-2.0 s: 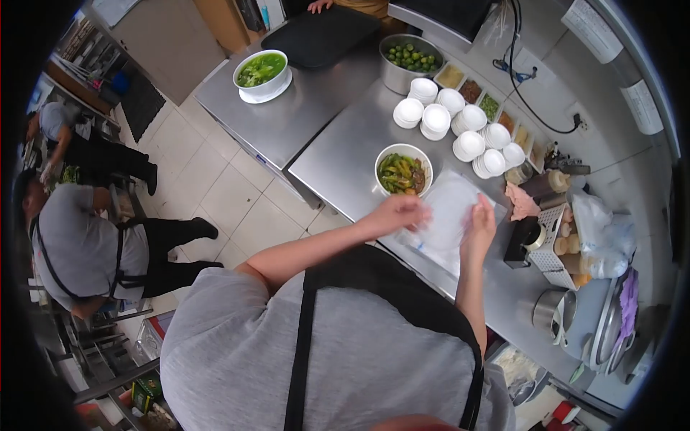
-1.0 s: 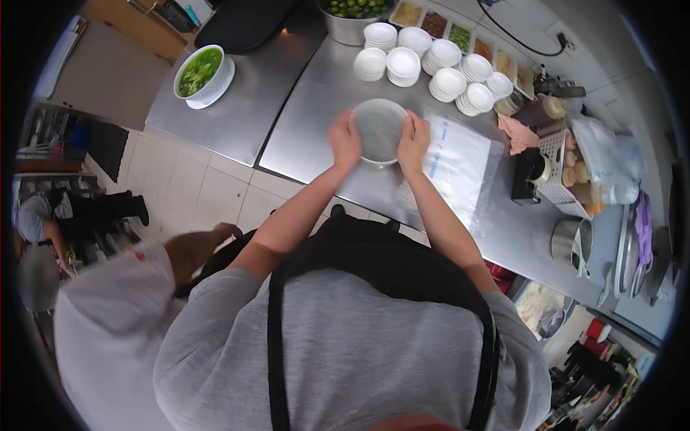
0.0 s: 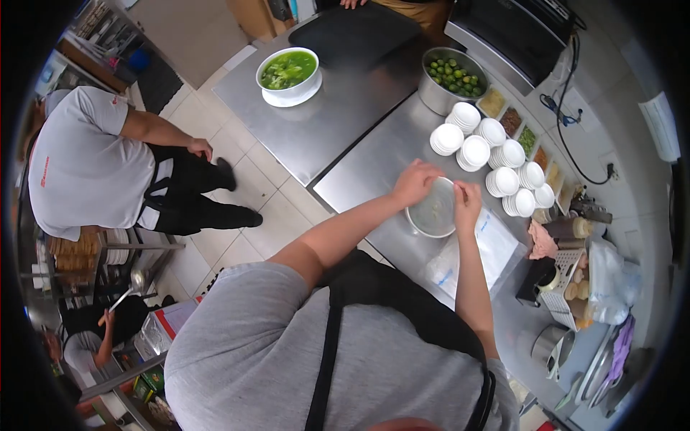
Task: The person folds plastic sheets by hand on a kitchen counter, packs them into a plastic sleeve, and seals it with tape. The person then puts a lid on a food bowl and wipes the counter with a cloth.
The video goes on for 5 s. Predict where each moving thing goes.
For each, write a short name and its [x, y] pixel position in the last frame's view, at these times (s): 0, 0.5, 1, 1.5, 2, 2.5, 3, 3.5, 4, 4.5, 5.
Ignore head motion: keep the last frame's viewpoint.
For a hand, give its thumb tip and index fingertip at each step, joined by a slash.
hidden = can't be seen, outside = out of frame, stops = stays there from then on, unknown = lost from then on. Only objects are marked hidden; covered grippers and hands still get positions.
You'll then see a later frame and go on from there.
translucent round plastic lid: [434, 206] [440, 210] [440, 210] [440, 210] [440, 210] [440, 210] [433, 206] [431, 204] [396, 158] stops
white takeaway food bowl: [433, 208] [436, 212] [436, 212] [436, 212] [436, 212] [436, 212] [432, 209] [430, 206] [395, 165] stops
pink cleaning cloth: [542, 241] [542, 241] [542, 241] [542, 241] [542, 241] [542, 241] [542, 241] [542, 241] [542, 239] [525, 240] [579, 303]
strip of clear tape: hidden hidden hidden [539, 365] [531, 375] [504, 285] [444, 225] [446, 222] [452, 211] [452, 211] hidden
left hand: [435, 172]/[441, 171] [452, 186]/[459, 180] [528, 314]/[528, 313] [540, 300]/[530, 303] [543, 310]/[539, 309] [476, 192]/[476, 186] [433, 178]/[431, 179] [428, 173]/[428, 176] [391, 164]/[388, 162] [363, 125]/[356, 126] [480, 211]/[478, 205]
right hand: [457, 184]/[457, 181] [521, 286]/[534, 282] [542, 293]/[538, 290] [503, 373]/[500, 370] [490, 374]/[490, 371] [463, 296]/[458, 296] [431, 236]/[435, 237] [434, 242]/[445, 239] [546, 245]/[552, 241] [524, 254]/[524, 247] [595, 311]/[601, 304]

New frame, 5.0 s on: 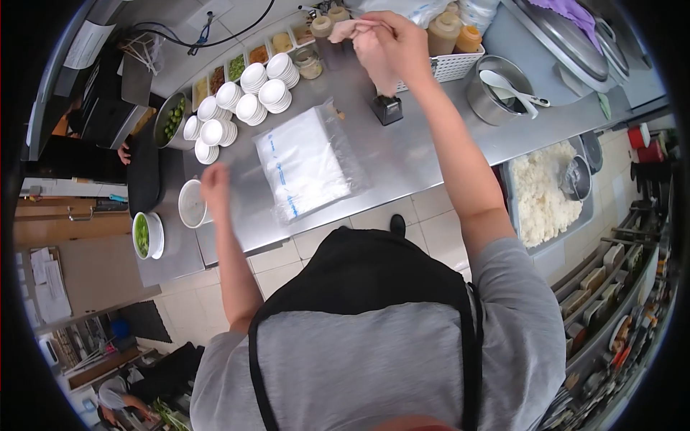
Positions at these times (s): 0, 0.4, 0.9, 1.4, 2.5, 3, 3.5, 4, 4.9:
pack of plastic sheets with blue print: [306, 164] [306, 164] [306, 164] [306, 164] [312, 198] [321, 295] [293, 321] [330, 293] hidden
pink cleaning cloth: [372, 52] [372, 130] [485, 139] [530, 148] [444, 149] [444, 149] [444, 149] [444, 149] hidden
left hand: [222, 164]/[222, 162] [349, 118]/[350, 105] [348, 114]/[344, 100] [271, 145]/[265, 141] [292, 230]/[292, 230] [294, 306]/[306, 292] [280, 330]/[276, 319] [275, 329]/[270, 326] [219, 236]/[209, 228]
right hand: [380, 27]/[367, 17] [381, 147]/[376, 135] [479, 157]/[486, 142] [536, 127]/[535, 124] [338, 196]/[341, 193] [334, 301]/[332, 286] [298, 318]/[296, 308] [327, 290]/[327, 281] [332, 198]/[332, 195]

